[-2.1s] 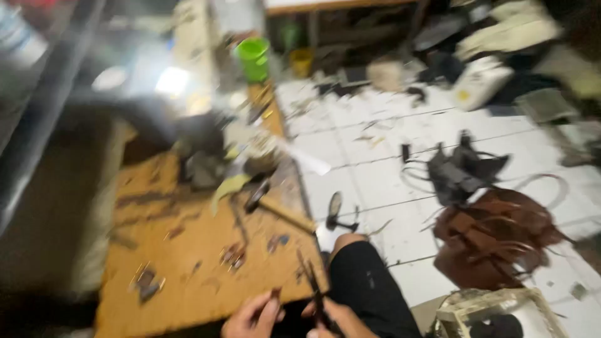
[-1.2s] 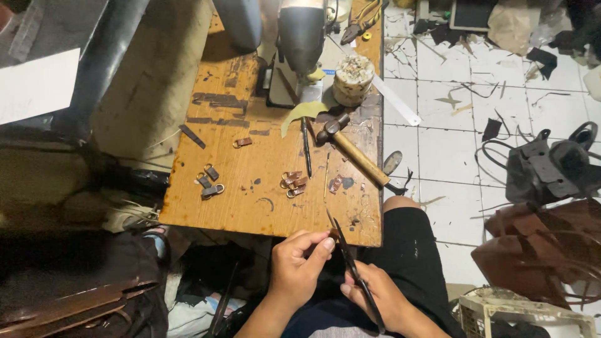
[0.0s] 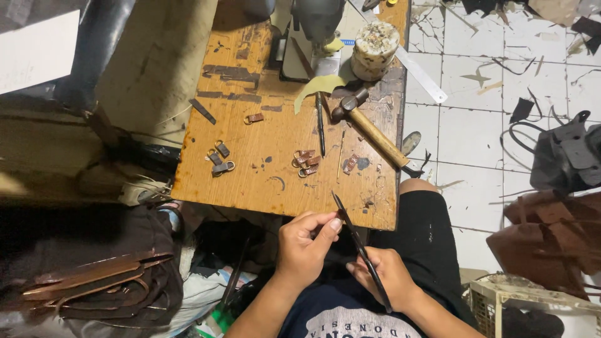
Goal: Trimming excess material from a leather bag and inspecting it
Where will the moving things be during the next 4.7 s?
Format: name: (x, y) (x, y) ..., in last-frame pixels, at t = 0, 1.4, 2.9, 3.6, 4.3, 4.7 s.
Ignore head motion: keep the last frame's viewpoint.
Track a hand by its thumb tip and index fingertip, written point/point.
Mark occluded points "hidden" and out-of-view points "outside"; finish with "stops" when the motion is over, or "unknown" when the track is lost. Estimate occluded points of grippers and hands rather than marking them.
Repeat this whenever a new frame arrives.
black scissors: (361, 249) (403, 226) (373, 246) (382, 235) (390, 231) (395, 228)
brown leather tab with ring: (339, 216) hidden (314, 173) (314, 173) hidden hidden
brown leather tab with ring: (254, 118) (320, 176) (362, 213) (330, 184) hidden hidden
left hand: (337, 222)/(338, 217) (323, 188)/(319, 173) (356, 221)/(356, 213) (323, 190)/(327, 178) (303, 135)/(300, 123) (226, 136)/(236, 118)
right hand: (349, 265)/(375, 272) (373, 242)/(373, 248) (361, 261)/(381, 268) (364, 252)/(383, 266) (369, 247)/(384, 263) (373, 245)/(386, 262)

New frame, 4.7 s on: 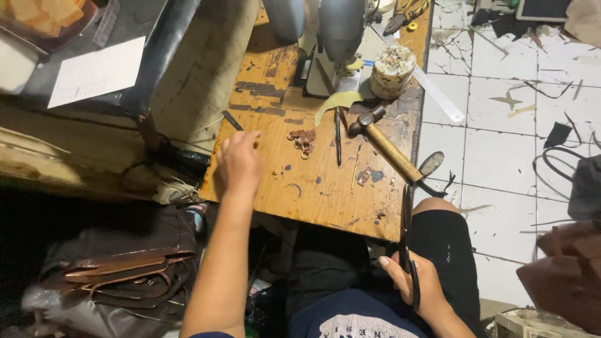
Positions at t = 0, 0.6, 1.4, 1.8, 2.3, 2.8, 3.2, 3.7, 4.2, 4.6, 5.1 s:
black scissors: (407, 244) (403, 245) (378, 259) (377, 259) (377, 260) (385, 253) (388, 253) (382, 251) (379, 261) (402, 266) (397, 269)
dark leather tab with ring: (248, 156) (248, 156) (364, 224) (364, 224) (360, 223) (276, 152) (269, 151) stops
dark leather tab with ring: (249, 174) (249, 174) (249, 174) (249, 174) (249, 174) (249, 174) (249, 174) (245, 175) (331, 215) (377, 256) (380, 278)
left hand: (251, 146)/(260, 131) (248, 158)/(248, 157) (362, 231)/(363, 224) (361, 230)/(362, 225) (358, 230)/(358, 224) (271, 155)/(274, 148) (238, 159)/(245, 151) (247, 181)/(247, 173) (329, 221)/(323, 195) (368, 260)/(368, 244) (370, 283)/(373, 283)
right hand: (384, 259)/(396, 277) (380, 260)/(393, 276) (366, 275)/(378, 280) (364, 274)/(378, 279) (366, 273)/(389, 284) (369, 269)/(386, 282) (371, 269)/(388, 282) (365, 268)/(383, 281) (362, 274)/(386, 286) (378, 276)/(375, 277) (375, 273)/(377, 276)

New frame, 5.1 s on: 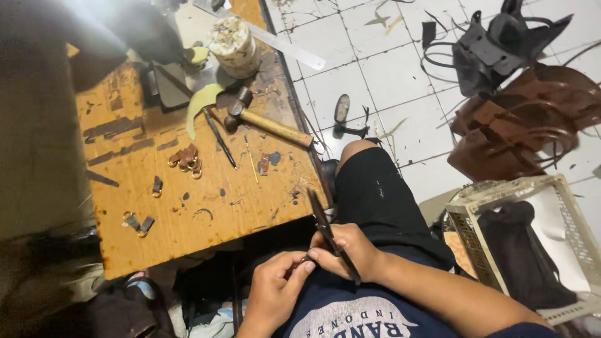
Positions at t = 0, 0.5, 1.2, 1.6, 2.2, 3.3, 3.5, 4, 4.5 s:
black scissors: (329, 235) (308, 253) (306, 271) (315, 266) (305, 284) (309, 250) (317, 237) stops
dark leather tab with ring: (308, 259) hidden hidden (286, 284) (264, 273) (266, 246) (192, 215) (162, 202) (162, 202)
left hand: (310, 264)/(314, 261) (305, 270)/(313, 267) (309, 288)/(317, 288) (281, 285)/(280, 277) (266, 276)/(268, 269) (267, 246)/(268, 238) (192, 220)/(194, 209) (126, 227)/(103, 223) (139, 217)/(131, 210)
right hand: (311, 251)/(315, 252) (303, 264)/(325, 260) (307, 288)/(324, 279) (309, 290)/(320, 284) (298, 305)/(310, 301) (305, 267)/(327, 266) (310, 259)/(332, 259) stops

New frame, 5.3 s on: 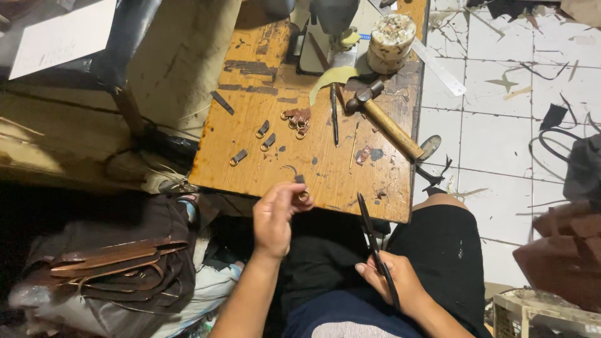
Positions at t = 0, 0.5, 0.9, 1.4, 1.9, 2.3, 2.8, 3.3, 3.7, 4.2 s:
black scissors: (375, 249) (374, 257) (374, 258) (374, 258) (374, 259) (373, 255) (374, 249) (372, 247) (380, 247) (415, 260)
dark leather tab with ring: (300, 186) (352, 224) (360, 227) (359, 226) (358, 227) (351, 220) (255, 144) (260, 141) stops
dark leather tab with ring: (239, 157) (239, 157) (239, 157) (239, 157) (239, 157) (239, 157) (239, 157) (240, 158) (280, 185) (375, 259)
left hand: (285, 191)/(302, 189) (349, 227)/(351, 219) (356, 230)/(358, 222) (357, 230)/(358, 226) (355, 230)/(356, 227) (349, 225)/(349, 215) (263, 141)/(264, 138) (239, 164)/(236, 154) (285, 192)/(281, 179) (370, 255)/(373, 261)
right hand: (359, 265)/(380, 276) (361, 271)/(376, 279) (362, 274)/(373, 277) (361, 273)/(375, 278) (362, 272)/(388, 280) (358, 268)/(381, 280) (359, 266)/(379, 278) (357, 263)/(374, 275) (359, 264)/(377, 276) (378, 268)/(379, 275)

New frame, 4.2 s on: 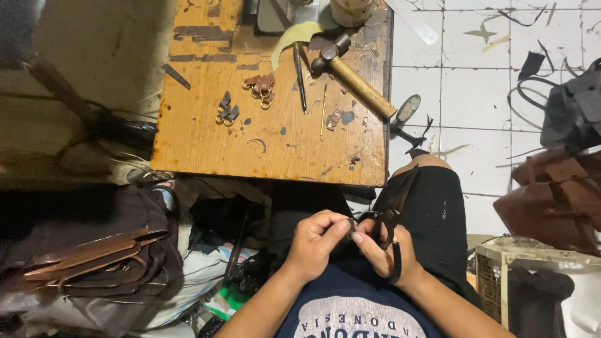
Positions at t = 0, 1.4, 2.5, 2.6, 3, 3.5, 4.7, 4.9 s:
black scissors: (393, 222) (354, 242) (349, 239) (349, 238) (354, 236) (352, 220) (372, 212) (384, 210)
dark leather tab with ring: (351, 225) (308, 214) (323, 217) (324, 215) (328, 211) (325, 193) (242, 122) (244, 123)
left hand: (346, 223)/(350, 227) (306, 215)/(307, 206) (318, 222)/(321, 209) (319, 219)/(322, 208) (325, 213)/(326, 206) (322, 189)/(323, 188) (234, 126)/(235, 117) (238, 127)/(238, 117)
right hand: (356, 234)/(358, 241) (337, 256)/(355, 260) (337, 259)/(352, 259) (338, 258)/(352, 259) (343, 255)/(358, 256) (341, 237)/(357, 239) (353, 226)/(369, 236) (364, 222)/(374, 228)

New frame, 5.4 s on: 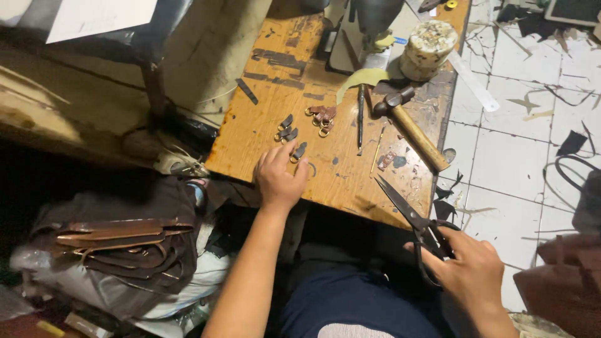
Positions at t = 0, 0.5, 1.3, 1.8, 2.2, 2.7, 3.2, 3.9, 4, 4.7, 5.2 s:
black scissors: (420, 228) (419, 226) (365, 271) (402, 267) (423, 265) (449, 262) (437, 262) (433, 263) (431, 265) (423, 267) (420, 269)
dark leather tab with ring: (299, 152) (287, 137) (298, 139) stops
dark bag with brown leather trim: (124, 218) (124, 218) (124, 218) (124, 218) (121, 221) (119, 216) (121, 216) (121, 217) (120, 218) (120, 217) (114, 228)
left hand: (303, 159)/(296, 141) (293, 141)/(288, 121) (369, 266)/(370, 254) (233, 201)/(234, 203) (169, 230)/(161, 227) (164, 220)/(160, 222) (151, 219)/(158, 219) (155, 233)/(153, 234) (154, 233)/(152, 233) (143, 223)/(142, 226) (100, 245)/(93, 248)
right hand: (412, 249)/(439, 230) (425, 251)/(434, 231) (370, 289)/(379, 243) (444, 258)/(440, 244) (439, 255)/(436, 249) (424, 259)/(421, 258) (414, 263)/(411, 262) (414, 263)/(413, 261) (413, 264)/(412, 261) (405, 265)/(404, 262) (405, 269)/(403, 267)

